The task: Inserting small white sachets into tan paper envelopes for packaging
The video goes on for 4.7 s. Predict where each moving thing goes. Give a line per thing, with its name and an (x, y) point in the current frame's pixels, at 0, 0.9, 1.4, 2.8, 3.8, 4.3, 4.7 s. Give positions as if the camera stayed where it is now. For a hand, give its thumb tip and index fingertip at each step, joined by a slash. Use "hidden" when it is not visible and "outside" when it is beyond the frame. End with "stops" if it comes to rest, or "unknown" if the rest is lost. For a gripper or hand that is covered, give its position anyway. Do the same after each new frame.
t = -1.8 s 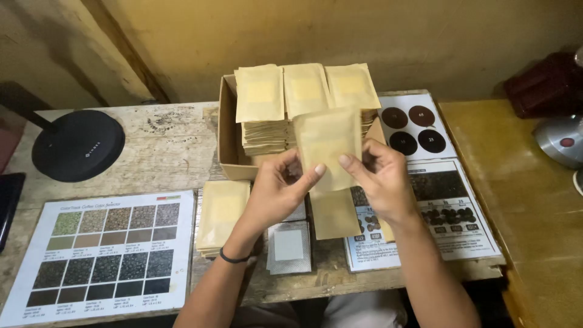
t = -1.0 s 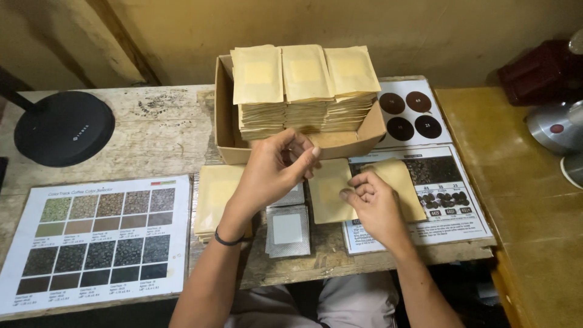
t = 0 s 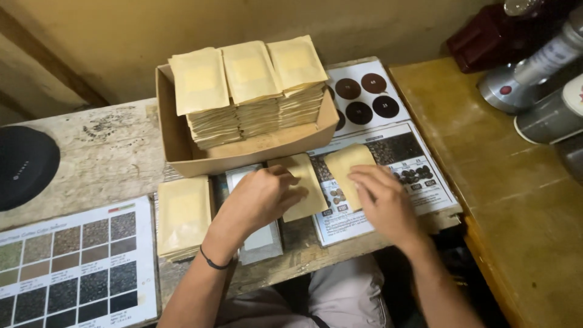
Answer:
tan paper envelope: (353, 173) (375, 178) (374, 177) (239, 110) (253, 115) (255, 115) (254, 122)
left hand: (300, 201)/(297, 188) (308, 189)/(304, 189) (313, 192)/(308, 191) (201, 120)/(208, 126) (220, 127)/(223, 128) (220, 125)/(224, 128) (218, 124)/(220, 124)
right hand: (357, 187)/(346, 180) (375, 208)/(371, 194) (377, 202)/(374, 200) (295, 106)/(302, 100) (299, 107)/(301, 107) (302, 108)/(302, 108) (298, 113)/(295, 116)

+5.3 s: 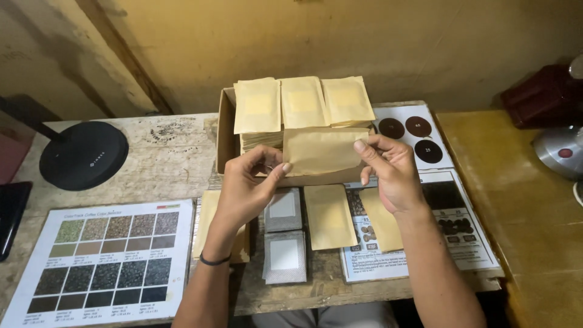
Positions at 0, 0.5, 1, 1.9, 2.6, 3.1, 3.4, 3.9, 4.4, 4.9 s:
tan paper envelope: (325, 151) (323, 151) (273, 161) (260, 164) (263, 162) (251, 157) (253, 156) (260, 160) (262, 164) (264, 166)
small white sachet: (285, 256) (285, 256) (285, 256) (285, 256) (286, 257) (300, 235) (311, 235) (305, 220) (295, 219) (296, 221)
left hand: (289, 166)/(285, 162) (280, 157)/(281, 161) (246, 142)/(287, 136) (245, 145)/(278, 136) (251, 148)/(264, 126) (237, 143)/(242, 117) (236, 138)/(241, 117) (245, 143)/(252, 115) (236, 138)/(288, 132) (242, 141)/(292, 134)
right hand: (360, 143)/(355, 143) (357, 145)/(355, 148) (284, 192)/(282, 187) (288, 254)/(304, 237) (277, 267)/(296, 235) (296, 243)/(301, 231) (304, 217)/(292, 212) (291, 211)/(291, 198) (277, 208)/(278, 206) (275, 210)/(276, 209)

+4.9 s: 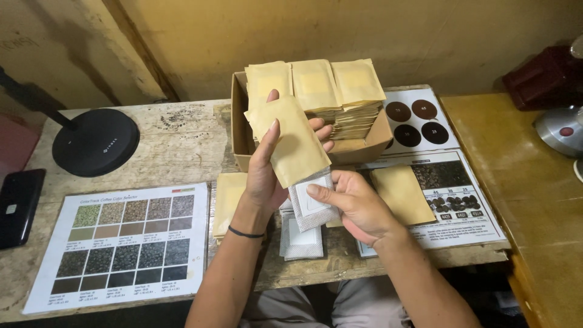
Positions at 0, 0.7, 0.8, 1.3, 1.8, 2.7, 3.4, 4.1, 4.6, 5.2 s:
tan paper envelope: (288, 141) (289, 143) (289, 143) (292, 144) (295, 145) (280, 145) (281, 149) stops
small white sachet: (314, 199) (312, 198) (312, 197) (313, 196) (316, 192) (309, 181) (303, 185) (291, 181) (291, 180) hidden
left hand: (269, 115)/(313, 111) (274, 122)/(283, 94) (273, 122)/(281, 93) (279, 124)/(288, 96) (280, 118)/(316, 106) (270, 137)/(309, 119) (255, 128)/(266, 102) (254, 127)/(270, 108) (256, 127)/(273, 108) (260, 127)/(278, 106)
right hand: (299, 183)/(299, 185) (300, 189)/(300, 188) (303, 190)/(301, 185) (302, 188)/(303, 176) (308, 183)/(313, 172) (319, 183)/(315, 181) (320, 184)/(307, 185) (304, 182)/(293, 179) (302, 181)/(292, 176) (305, 175)/(301, 175)

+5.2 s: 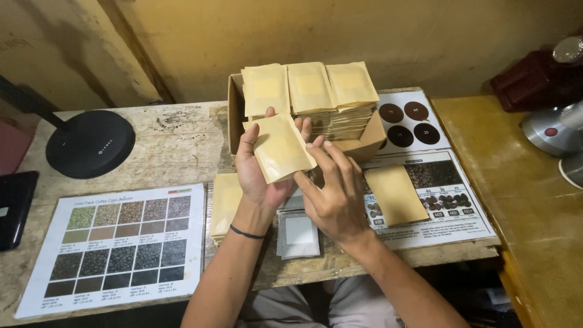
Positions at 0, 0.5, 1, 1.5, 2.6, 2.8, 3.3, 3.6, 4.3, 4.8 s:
tan paper envelope: (281, 148) (287, 143) (344, 135) (348, 143) (352, 190) (343, 198) (338, 196) (334, 197) (340, 195) (340, 195)
left hand: (258, 126)/(275, 106) (276, 127)/(289, 101) (347, 163)/(345, 156) (353, 168)/(345, 167) (335, 162)/(327, 180) (333, 194)/(328, 190) (327, 216)/(335, 203) (328, 213)/(337, 197) (350, 201)/(349, 193) (367, 208)/(368, 202)
right hand: (302, 172)/(299, 173) (337, 179)/(320, 182) (347, 155)/(349, 165) (359, 163)/(361, 178) (367, 188)/(369, 181) (353, 195)/(362, 181) (349, 196)/(353, 189) (353, 199)/(343, 196) (397, 218)/(401, 195) (408, 222)/(405, 213)

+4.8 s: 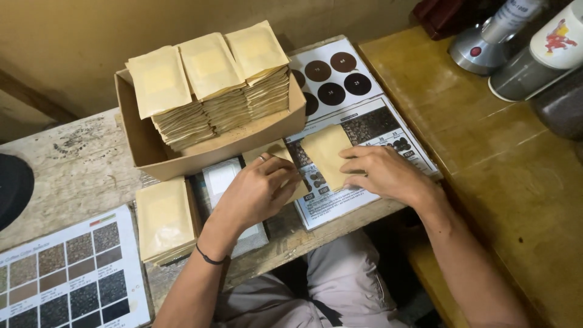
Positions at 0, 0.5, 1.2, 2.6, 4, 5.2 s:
tan paper envelope: (329, 156) (329, 156) (328, 155) (203, 117) (175, 111) (197, 112)
left hand: (297, 184)/(297, 177) (297, 184)/(297, 178) (295, 184)/(296, 177) (167, 122)/(174, 121) (220, 132)/(214, 127) (162, 120)/(137, 108)
right hand: (346, 183)/(343, 175) (337, 188)/(336, 176) (340, 180)/(341, 182) (248, 96)/(254, 104) (224, 124)/(218, 120) (256, 102)/(257, 103)

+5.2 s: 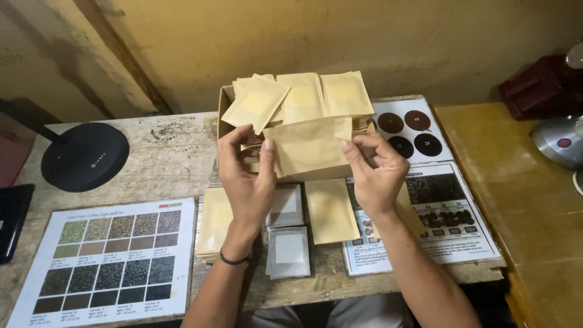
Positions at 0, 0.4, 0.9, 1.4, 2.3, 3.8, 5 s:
tan paper envelope: (308, 146) (306, 147) (306, 147) (311, 144) (340, 113) (278, 151) (256, 159)
left hand: (266, 142)/(250, 127) (264, 142)/(269, 146) (265, 142)/(268, 148) (273, 144)/(273, 148) (247, 136)/(226, 108) (245, 125)/(249, 108) (212, 141)/(234, 117)
right hand: (345, 144)/(346, 145) (346, 142)/(344, 138) (341, 142)/(344, 138) (347, 138)/(349, 141) (373, 127)/(372, 131) (292, 184)/(294, 182) (296, 228)/(290, 224)

